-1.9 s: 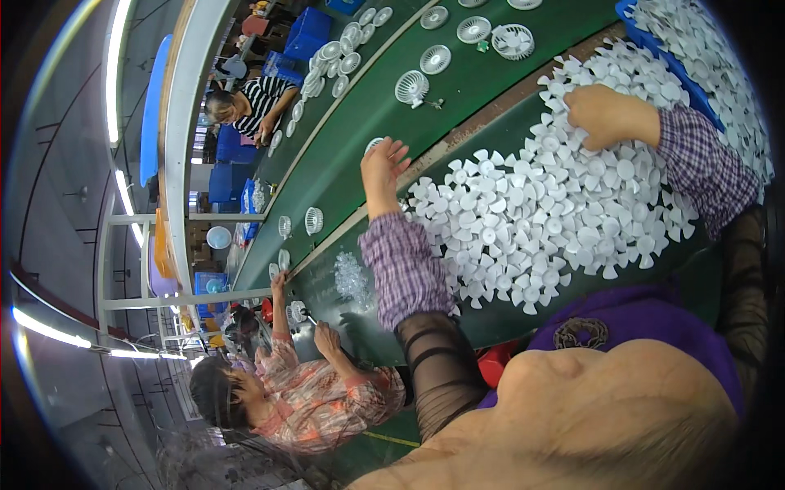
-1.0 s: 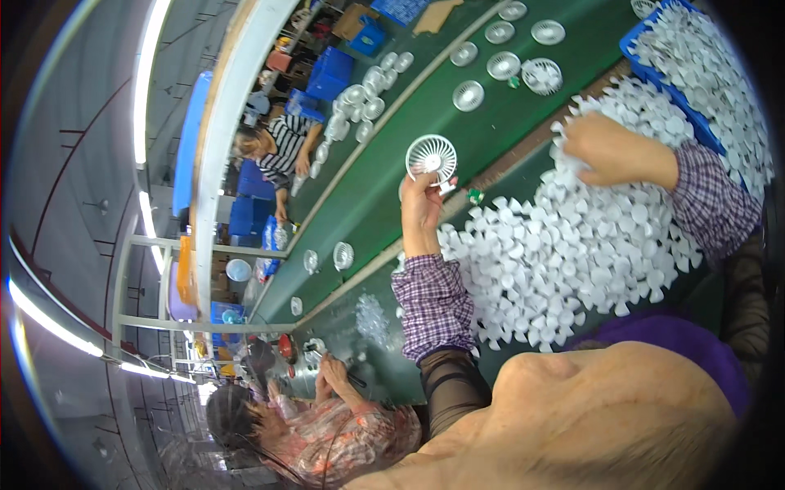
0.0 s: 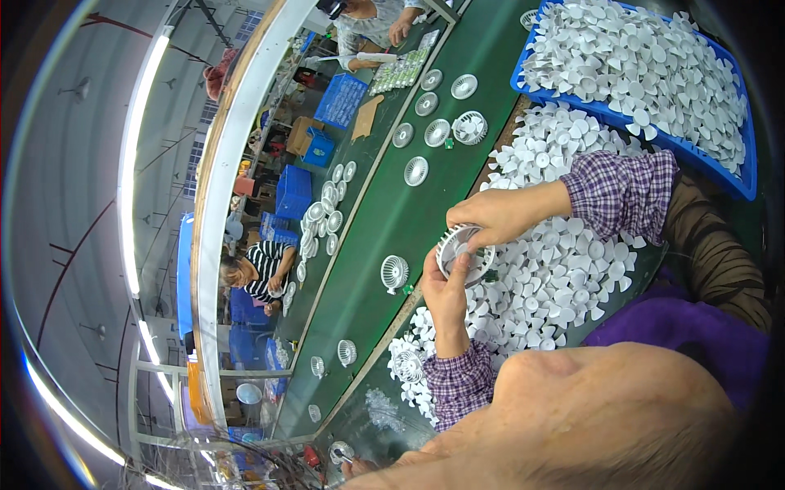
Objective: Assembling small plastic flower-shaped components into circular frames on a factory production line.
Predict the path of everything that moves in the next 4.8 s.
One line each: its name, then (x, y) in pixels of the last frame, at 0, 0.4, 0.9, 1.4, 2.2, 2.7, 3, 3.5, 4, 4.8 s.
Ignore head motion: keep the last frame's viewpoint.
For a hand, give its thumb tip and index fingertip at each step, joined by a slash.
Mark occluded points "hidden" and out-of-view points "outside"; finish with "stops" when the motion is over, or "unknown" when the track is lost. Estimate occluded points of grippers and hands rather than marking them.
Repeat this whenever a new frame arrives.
white round fan grille housing: (465, 252) (411, 207) (432, 167) stops
white round fan grille housing: (394, 272) (394, 272) (394, 272) (409, 257) (417, 276) (470, 225) (467, 227) (485, 250) (484, 249) (419, 215)
white plastic fan blade: (464, 251) (414, 205) (428, 184) stops
white plastic fan blade: hidden hidden hidden hidden hidden (494, 211) (476, 227) (491, 256) (486, 255) (419, 215)
left hand: (465, 255)/(451, 239) (403, 213)/(409, 208) (403, 263)/(405, 264) (406, 274)/(402, 281) (417, 290)/(419, 272) (475, 244)/(471, 223) (488, 241)/(469, 220) (489, 258)/(473, 243) (486, 255)/(473, 241) (413, 249)/(419, 254)
right hand: (474, 249)/(458, 231) (460, 143)/(458, 129) (532, 150)/(520, 151) (512, 160)/(506, 156) (534, 214)/(533, 207) (517, 220)/(502, 204) (496, 240)/(479, 223) (502, 251)/(485, 235) (496, 251)/(484, 232) (523, 171)/(511, 167)

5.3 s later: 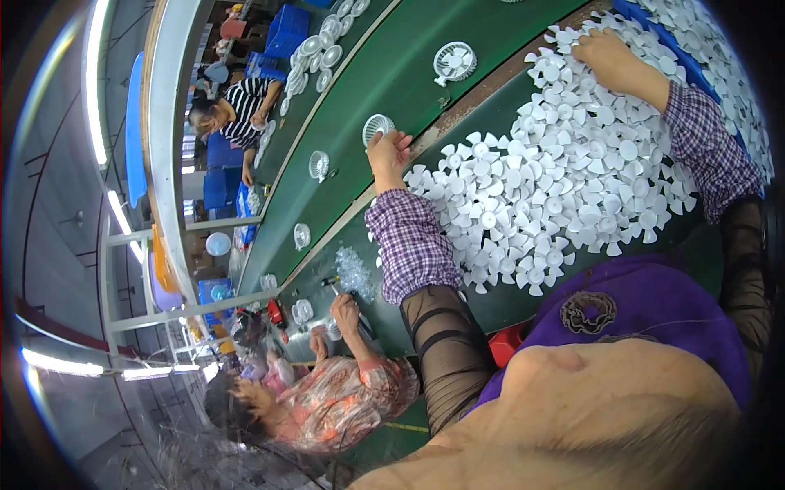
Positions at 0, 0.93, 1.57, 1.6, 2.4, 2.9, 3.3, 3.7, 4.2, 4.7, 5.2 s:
white round fan grille housing: (378, 130) (412, 124) (514, 127) (512, 127) (546, 93) (558, 126) (435, 60) (430, 69) stops
white round fan grille housing: (394, 231) (394, 231) (394, 231) (394, 231) (394, 231) (394, 231) (394, 231) (394, 231) (394, 231) (391, 223) (371, 209)
white plastic fan blade: hidden hidden hidden hidden (534, 98) (543, 127) (483, 92) (430, 69) stops
left hand: (390, 131)/(383, 132) (401, 150)/(402, 146) (475, 132)/(479, 115) (479, 130)/(481, 115) (522, 108)/(510, 90) (533, 128)/(520, 108) (417, 82)/(413, 86) (466, 161)/(467, 156) (407, 267)/(409, 265) (383, 230)/(374, 228) (379, 222)/(376, 209)
right hand: (598, 63)/(583, 57) (590, 77)/(583, 74) (574, 139)/(561, 131) (575, 138)/(562, 130) (544, 119)/(534, 93) (549, 134)/(548, 109) (594, 87)/(591, 76) (569, 48)/(561, 43) (573, 49)/(564, 37) (578, 100)/(576, 83) (584, 112)/(579, 100)

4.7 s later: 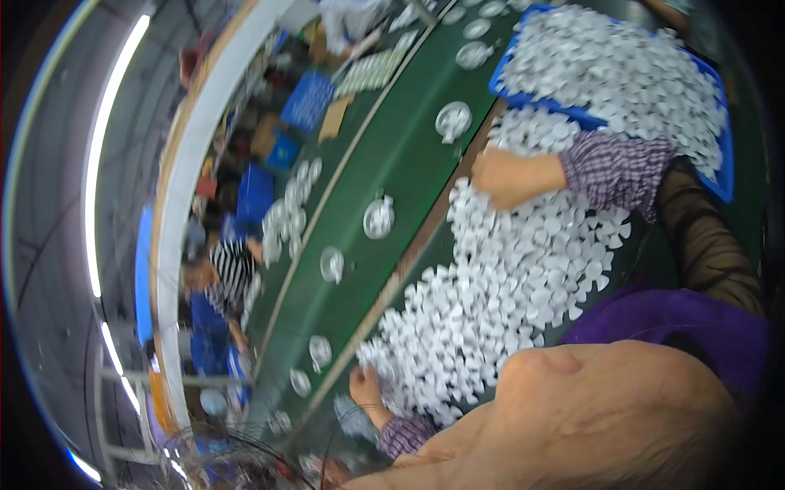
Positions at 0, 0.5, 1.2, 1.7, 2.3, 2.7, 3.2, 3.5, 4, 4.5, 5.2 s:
white round fan grille housing: (378, 361) (356, 350) (430, 225) (450, 234) (401, 219) (465, 119) stops
white round fan grille housing: (332, 263) (332, 263) (332, 263) (332, 263) (332, 263) (332, 263) (354, 211) (338, 235) (375, 254) (433, 300) (457, 259)
white plastic fan blade: hidden hidden (437, 228) (450, 240) (409, 223) (422, 170) stops
left hand: (372, 369)/(363, 369) (364, 360)/(359, 350) (444, 245)/(423, 224) (448, 244)/(432, 232) (403, 223)/(409, 222) (350, 233)/(356, 239) (362, 233)/(361, 230) (330, 260)/(330, 249) (343, 282)/(343, 267) (403, 330)/(399, 312) (438, 288)/(435, 272)
right hand: (500, 201)/(495, 187) (510, 208)/(503, 200) (454, 236)/(436, 219) (462, 237)/(440, 213) (485, 243)/(472, 225) (536, 254)/(530, 236) (556, 247)/(552, 229) (564, 243)/(566, 228) (643, 207)/(646, 164) (604, 199)/(594, 168) (588, 158)/(584, 148)

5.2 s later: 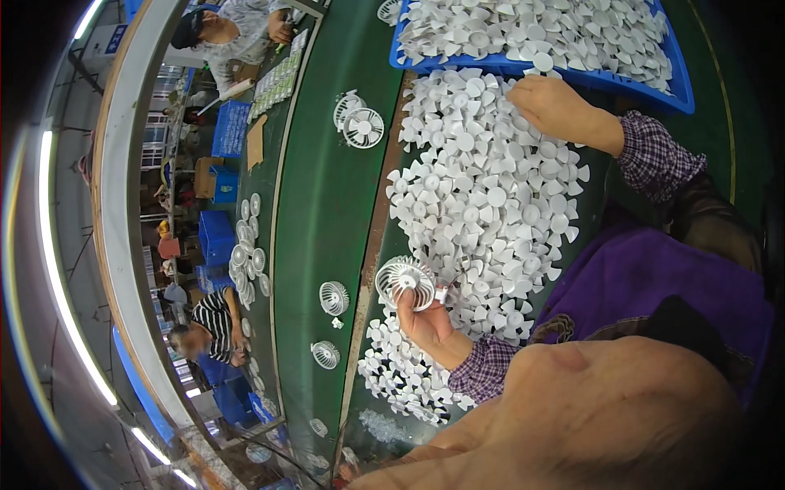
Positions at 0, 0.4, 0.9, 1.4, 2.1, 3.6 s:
white round fan grille housing: (405, 284) (404, 283) (393, 287) (406, 280) (438, 286) (332, 148)
white round fan grille housing: (334, 298) (334, 298) (334, 298) (334, 298) (334, 298) (389, 306)
white plastic fan blade: hidden hidden (478, 155) (425, 260) (438, 278) (333, 148)
left hand: (408, 293)/(399, 277) (407, 288)/(405, 273) (426, 287)/(404, 268) (442, 265)/(423, 250) (437, 278)/(422, 269) (409, 307)/(408, 281)
right hand: (521, 108)/(513, 98) (481, 138)/(472, 130) (496, 153)/(479, 143) (454, 261)/(438, 251) (448, 274)/(416, 258) (440, 319)/(432, 313)

